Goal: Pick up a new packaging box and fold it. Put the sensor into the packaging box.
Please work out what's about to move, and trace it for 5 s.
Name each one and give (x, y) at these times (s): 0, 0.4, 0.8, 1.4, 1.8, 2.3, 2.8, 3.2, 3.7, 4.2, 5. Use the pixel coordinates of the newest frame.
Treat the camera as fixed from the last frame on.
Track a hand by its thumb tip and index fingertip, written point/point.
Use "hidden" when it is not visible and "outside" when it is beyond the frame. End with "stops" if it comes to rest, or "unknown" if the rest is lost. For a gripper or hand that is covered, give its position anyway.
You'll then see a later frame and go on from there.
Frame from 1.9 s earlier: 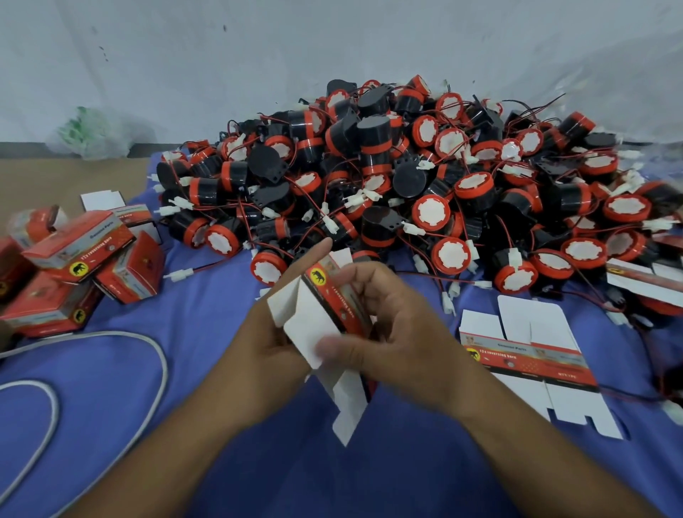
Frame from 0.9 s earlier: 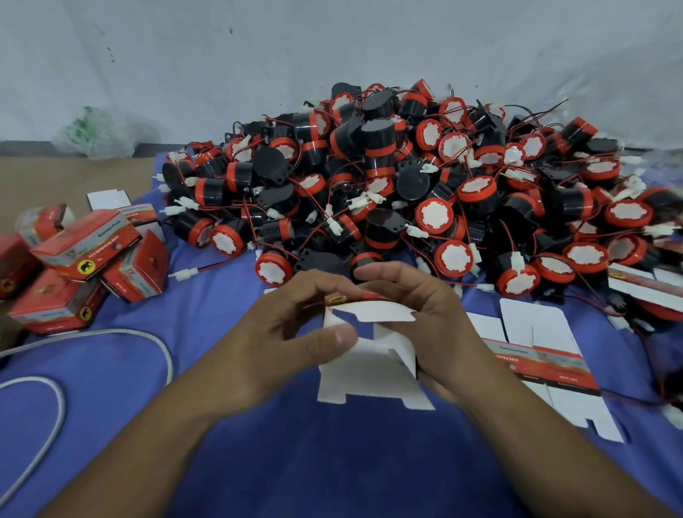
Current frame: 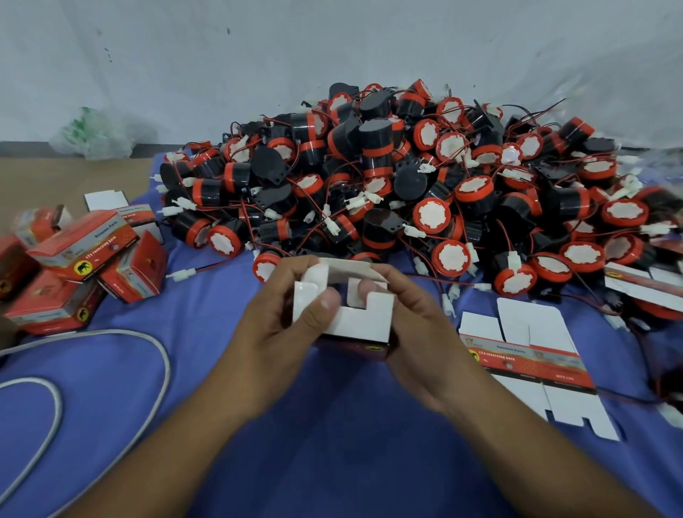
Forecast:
red and white cardboard box: (347, 310) (337, 312) (347, 299) (349, 307) (344, 320) (344, 322) (345, 321) (356, 305) (341, 311) (331, 318) (347, 339)
black and red wired sensor: (366, 258) (366, 258) (366, 258) (366, 258) (366, 258) (366, 258) (366, 258) (369, 264) (373, 270) (377, 275) (449, 224)
left hand: (329, 296)/(335, 272) (330, 301)/(340, 262) (392, 352)/(317, 245) (387, 340)/(350, 268) (372, 343)/(338, 271) (378, 343)/(338, 269) (381, 342)/(334, 264) (371, 353)/(340, 248) (322, 354)/(300, 310) (320, 347)/(309, 285) (317, 374)/(306, 331)
right hand: (355, 288)/(340, 275) (344, 304)/(336, 279) (343, 297)/(348, 284) (391, 256)/(328, 280) (333, 309)/(331, 282) (341, 298)/(332, 254) (346, 298)/(333, 255) (341, 331)/(351, 240) (338, 345)/(362, 301) (360, 293)/(372, 295) (424, 242)/(461, 213)

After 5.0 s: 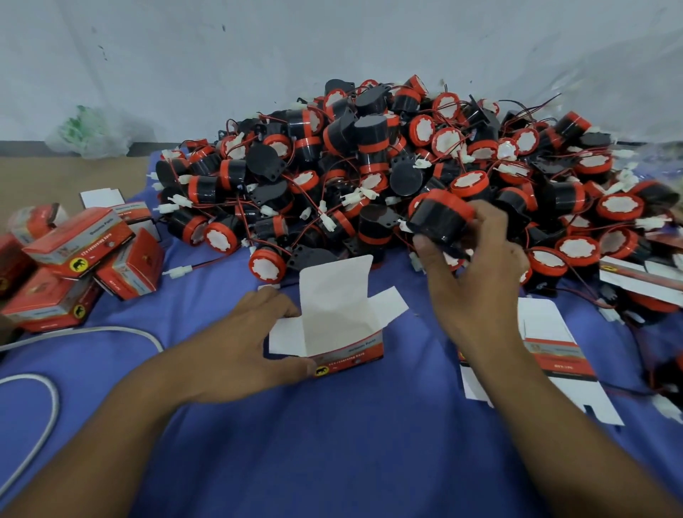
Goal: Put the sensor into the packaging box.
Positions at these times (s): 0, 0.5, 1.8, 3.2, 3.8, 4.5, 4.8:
red and white cardboard box: (341, 333) (329, 335) (335, 325) (347, 336) (360, 322) (335, 319) (336, 321)
black and red wired sensor: (441, 217) (318, 312) (325, 323) (341, 330) (355, 318) (331, 310) hidden
left hand: (312, 368)/(302, 326) (327, 348)/(305, 307) (329, 345)/(336, 303) (340, 358)/(351, 313) (347, 339)/(337, 313) (326, 310)/(329, 318) (317, 318)/(328, 286)
right hand: (417, 236)/(454, 207) (330, 329)/(314, 287) (359, 302)/(357, 305) (386, 320)/(363, 324) (371, 297)/(411, 257) (354, 302)/(345, 298) (352, 315)/(339, 290)

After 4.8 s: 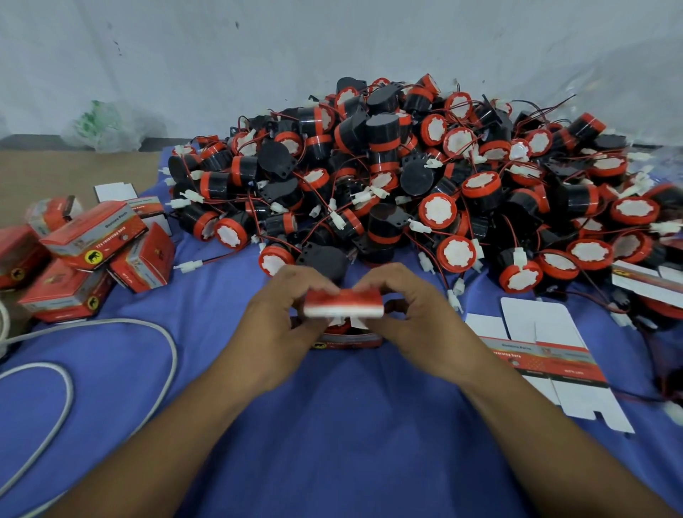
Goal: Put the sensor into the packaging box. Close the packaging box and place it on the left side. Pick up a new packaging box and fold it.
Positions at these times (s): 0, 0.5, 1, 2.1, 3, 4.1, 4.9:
red and white cardboard box: (345, 318) (346, 322) (344, 324) (348, 320) (345, 320) (105, 289) (158, 291)
red and white cardboard box: (541, 361) (541, 361) (541, 361) (541, 361) (541, 361) (514, 322) (375, 282)
left hand: (326, 315)/(338, 284) (332, 327)/(336, 292) (324, 312)/(338, 287) (334, 325)/(337, 303) (344, 335)/(342, 293) (230, 253)/(200, 219) (390, 353)/(371, 268)
right hand: (361, 313)/(348, 288) (359, 322)/(352, 287) (362, 313)/(349, 290) (360, 314)/(341, 296) (364, 313)/(353, 290) (514, 331)/(542, 349) (383, 308)/(371, 321)

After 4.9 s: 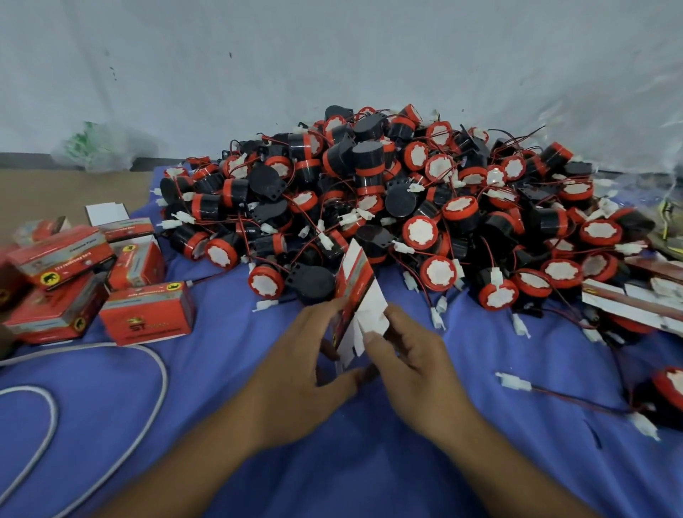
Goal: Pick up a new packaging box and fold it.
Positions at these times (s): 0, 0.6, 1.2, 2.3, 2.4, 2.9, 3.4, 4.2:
red and white cardboard box: (359, 304) (340, 313) (356, 340) (370, 365) (374, 367) (376, 387) (369, 371) (370, 355)
left hand: (374, 371)/(356, 289) (348, 337)/(327, 263) (342, 368)/(363, 279) (365, 375)/(342, 342) (361, 374)/(344, 335) (371, 397)/(372, 343) (350, 354)/(356, 325) (350, 332)/(377, 309)
right hand: (368, 327)/(356, 340) (362, 338)/(363, 364) (366, 324)/(360, 289) (354, 364)/(365, 317) (357, 361)/(368, 321) (356, 359)/(367, 338) (366, 344)/(353, 331) (368, 339)/(360, 317)

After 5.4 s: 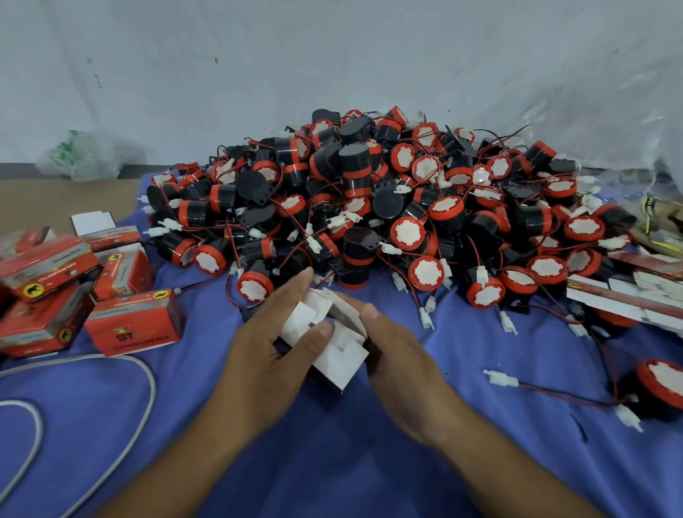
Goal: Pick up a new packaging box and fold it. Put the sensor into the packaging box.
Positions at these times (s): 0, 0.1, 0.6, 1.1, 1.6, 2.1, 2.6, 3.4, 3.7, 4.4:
red and white cardboard box: (326, 340) (325, 340) (340, 329) (334, 327) (334, 339) (331, 337) (328, 339) (347, 332) (345, 329) (360, 327)
left hand: (327, 327)/(312, 272) (330, 330)/(307, 264) (361, 362)/(320, 284) (366, 373)/(324, 298) (363, 366)/(333, 291) (362, 363)/(315, 287) (357, 362)/(309, 296) (339, 369)/(338, 303) (317, 376)/(305, 336) (332, 363)/(327, 319)
right hand: (355, 303)/(323, 293) (347, 307)/(318, 302) (341, 324)/(337, 278) (337, 324)/(332, 285) (344, 312)/(323, 283) (335, 325)/(331, 287) (336, 322)/(320, 291) (351, 367)/(345, 328) (364, 378)/(373, 347) (415, 286)/(413, 265)

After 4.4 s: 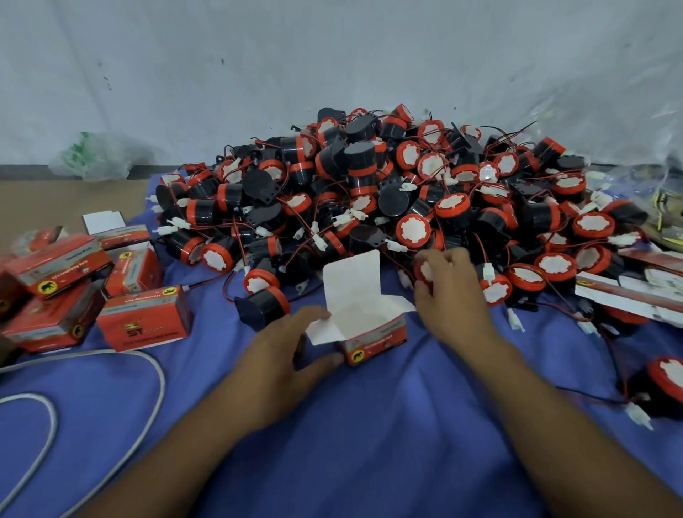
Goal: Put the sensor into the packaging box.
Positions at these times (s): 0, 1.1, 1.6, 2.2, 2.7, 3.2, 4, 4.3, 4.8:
red and white cardboard box: (365, 324) (352, 330) (343, 332) (330, 326) (331, 329) (341, 329) (335, 336) (340, 337) (339, 332)
black and red wired sensor: (429, 270) (442, 230) (350, 307) (346, 317) (338, 321) (360, 317) hidden hidden hidden
left hand: (337, 359)/(333, 316) (326, 358)/(327, 318) (324, 349)/(325, 321) (331, 326)/(325, 316) (323, 327)/(325, 302) (331, 333)/(336, 316) (325, 322)/(332, 312) (322, 323)/(334, 316) (338, 334)/(343, 327)
right hand: (421, 283)/(418, 262) (444, 244)/(437, 211) (357, 327)/(339, 296) (338, 321)/(329, 298) (341, 322)/(344, 298) (347, 312)/(339, 302) (327, 315)/(313, 307) (341, 318)/(328, 318) (340, 328)/(331, 337)

